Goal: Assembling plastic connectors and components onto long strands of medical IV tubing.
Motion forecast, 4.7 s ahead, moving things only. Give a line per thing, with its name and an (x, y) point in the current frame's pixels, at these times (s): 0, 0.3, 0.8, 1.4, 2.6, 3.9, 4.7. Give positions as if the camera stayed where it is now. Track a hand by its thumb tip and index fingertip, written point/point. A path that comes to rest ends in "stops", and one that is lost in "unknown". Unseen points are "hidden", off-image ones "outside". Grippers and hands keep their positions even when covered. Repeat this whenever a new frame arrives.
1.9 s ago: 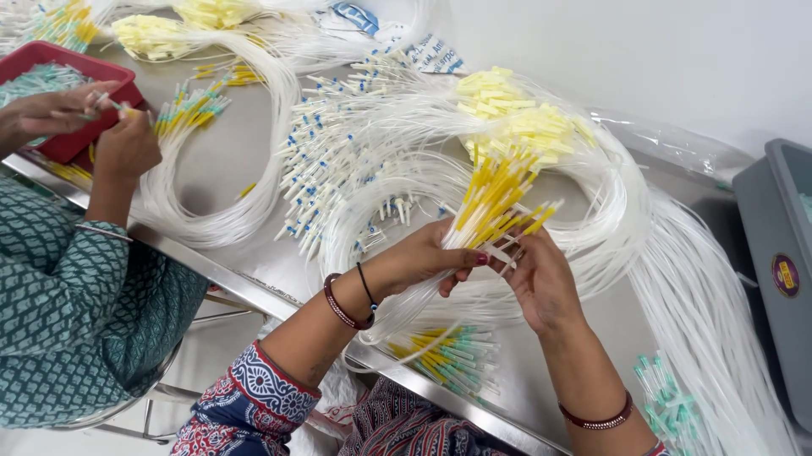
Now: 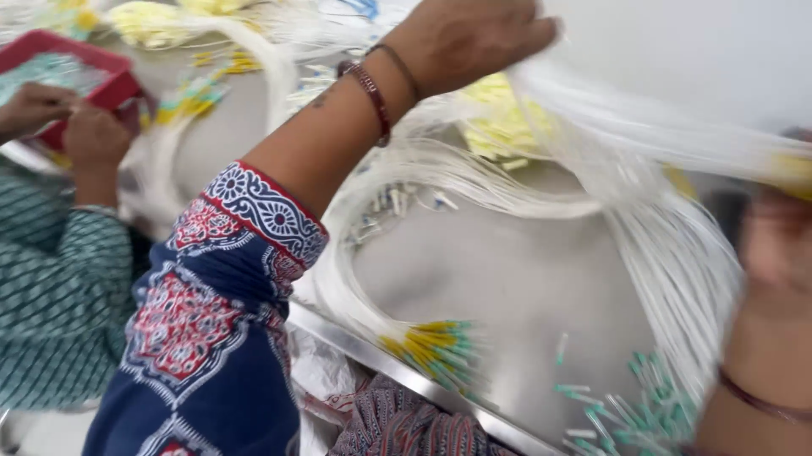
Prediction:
bundle of clear tubing with yellow tips: (609, 124) (453, 194) (428, 185) (423, 187) (418, 181) (407, 219) (407, 219)
left hand: (520, 49)/(536, 40) (450, 191)/(461, 189) (446, 210)/(453, 209) (436, 225)/(452, 217) (546, 288)/(566, 258) (563, 326)/(589, 295) (589, 317)/(588, 307)
right hand: (799, 173)/(800, 161) (619, 248)/(607, 250) (630, 304)/(642, 306) (567, 294)/(575, 295) outside/(747, 451) (687, 449)/(704, 419) (655, 393)/(659, 381)

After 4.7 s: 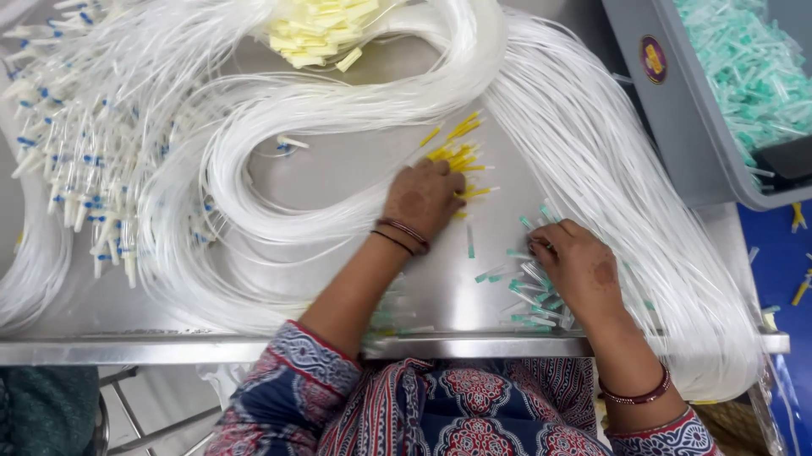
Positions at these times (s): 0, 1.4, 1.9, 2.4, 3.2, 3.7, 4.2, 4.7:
green connector with clear cap: (533, 247) hidden hidden (494, 201) (480, 218) (474, 220) (491, 225) (486, 254)
left hand: (460, 202)/(456, 192) (481, 203)/(483, 197) (495, 202)/(498, 199) (484, 195)/(490, 193) (465, 220)/(464, 221) (466, 219)/(465, 220) (481, 230)/(476, 221) (475, 223)/(476, 216)

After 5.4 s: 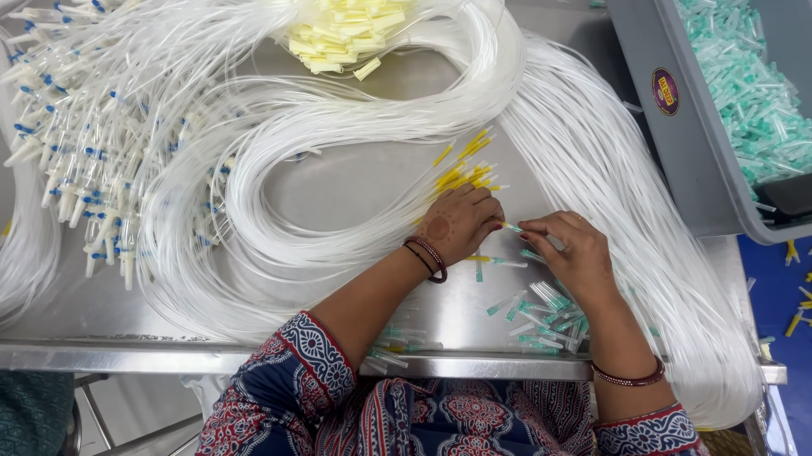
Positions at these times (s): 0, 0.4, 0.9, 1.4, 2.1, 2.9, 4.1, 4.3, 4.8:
green connector with clear cap: (519, 229) (537, 212) stops
green connector with clear cap: hidden hidden hidden hidden (516, 305) (491, 239) (516, 219) (516, 219) hidden
green connector with clear cap: hidden hidden hidden hidden hidden hidden hidden (560, 281) (549, 269)
left hand: (499, 227)/(495, 223) (496, 223)/(503, 203) (479, 246)/(475, 240) (486, 238)/(481, 235) (463, 248)/(460, 241) (466, 244)/(465, 238) (460, 239)/(457, 234) (455, 237)/(455, 227) (459, 222)/(451, 218)
right hand: (526, 238)/(525, 223) (542, 236)/(543, 217) (525, 261)/(527, 251) (515, 253)/(511, 239) (522, 314)/(517, 302) (499, 248)/(495, 236) (566, 254)/(564, 249) (560, 286)/(563, 275) (579, 286)/(582, 280)

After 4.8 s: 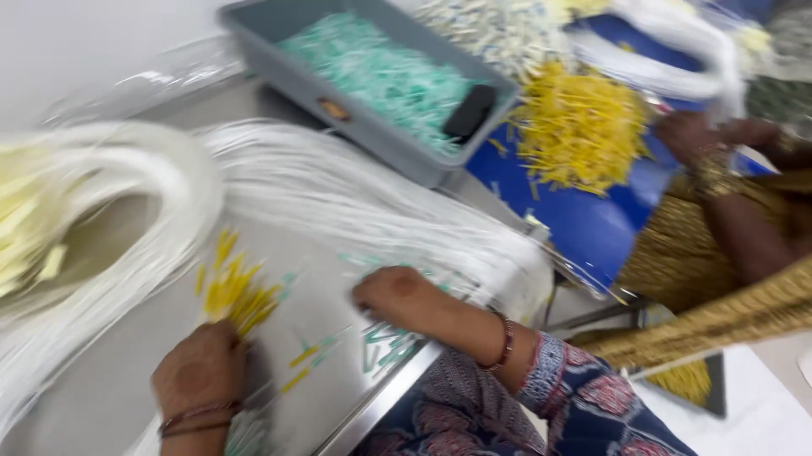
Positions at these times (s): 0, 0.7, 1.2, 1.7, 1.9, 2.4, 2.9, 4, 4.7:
green connector with clear cap: (327, 326) (307, 323) (263, 350) (281, 354) stops
green connector with clear cap: hidden hidden hidden hidden (309, 318) (271, 310) (287, 326) (273, 329) (273, 329)
left hand: (242, 341)/(235, 343) (266, 353)/(261, 345) (262, 355)/(259, 349) (268, 366)/(262, 361) (259, 340)/(254, 337) (248, 329)/(244, 328) (256, 339)/(253, 340) (248, 335)/(244, 331) (255, 341)/(246, 339)
right hand: (369, 311)/(369, 305) (329, 321)/(322, 310) (300, 338)/(285, 329) (308, 334)/(301, 334) (320, 315)/(307, 306) (289, 301)/(280, 297) (309, 296)/(300, 298) (289, 304)/(279, 297) (288, 306)/(284, 304)

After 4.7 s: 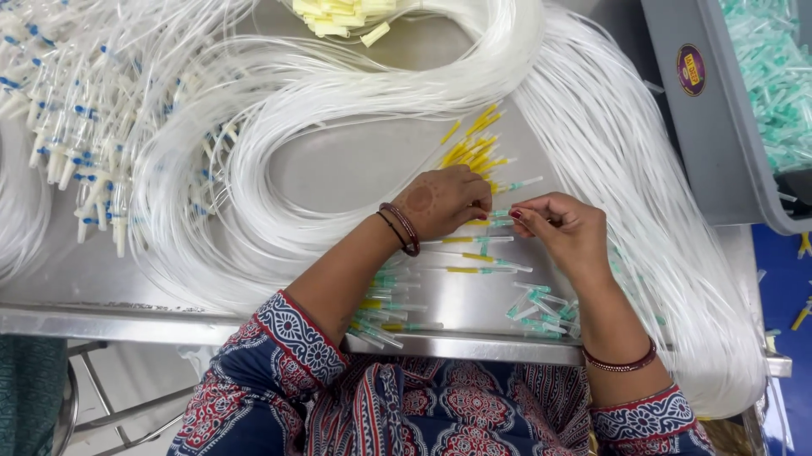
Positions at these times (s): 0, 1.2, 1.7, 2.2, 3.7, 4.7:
green connector with clear cap: hidden hidden (518, 268) (522, 163) (531, 181) hidden
green connector with clear cap: hidden hidden hidden hidden (567, 226) (522, 177)
left hand: (485, 217)/(480, 210) (484, 194)/(484, 182) (482, 195)/(483, 179) (493, 180)/(491, 166) (500, 187)/(498, 177) (497, 178)/(498, 173)
right hand: (522, 212)/(518, 207) (535, 255)/(533, 242) (525, 281)/(523, 265) (539, 168)/(537, 157) (569, 232)/(572, 221) (549, 177)/(545, 166)

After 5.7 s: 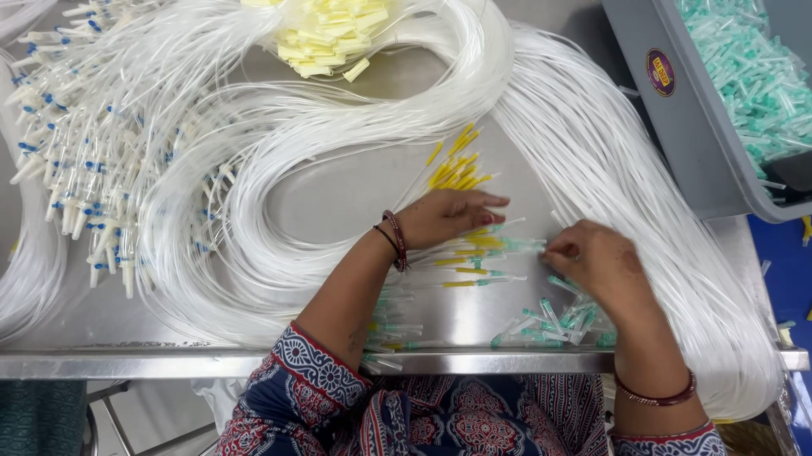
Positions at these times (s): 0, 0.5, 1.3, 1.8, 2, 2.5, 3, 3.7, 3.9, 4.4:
green connector with clear cap: (540, 250) (501, 219) (502, 231) (526, 241) (526, 241) hidden hidden hidden hidden hidden
green connector with clear cap: hidden hidden hidden (559, 287) (542, 255) (508, 214) (510, 212) (521, 214) (521, 214) hidden
green connector with clear cap: hidden hidden hidden hidden hidden hidden hidden (562, 275) (554, 249) (507, 222)
left hand: (488, 218)/(505, 208) (460, 235)/(445, 223) (470, 244)/(457, 245) (463, 230)/(463, 209) (464, 230)/(465, 215) (483, 219)/(469, 213) (486, 216)/(470, 213) (481, 226)/(471, 218) (483, 222)/(462, 220) (489, 228)/(483, 221)
right hand: (547, 262)/(554, 254) (505, 228)/(503, 214) (513, 237)/(508, 225) (568, 293)/(569, 281) (550, 267)/(552, 259) (518, 224)/(512, 207) (516, 221)/(510, 205) (572, 282)/(561, 267) (557, 263)/(553, 248) (514, 225)/(514, 213)

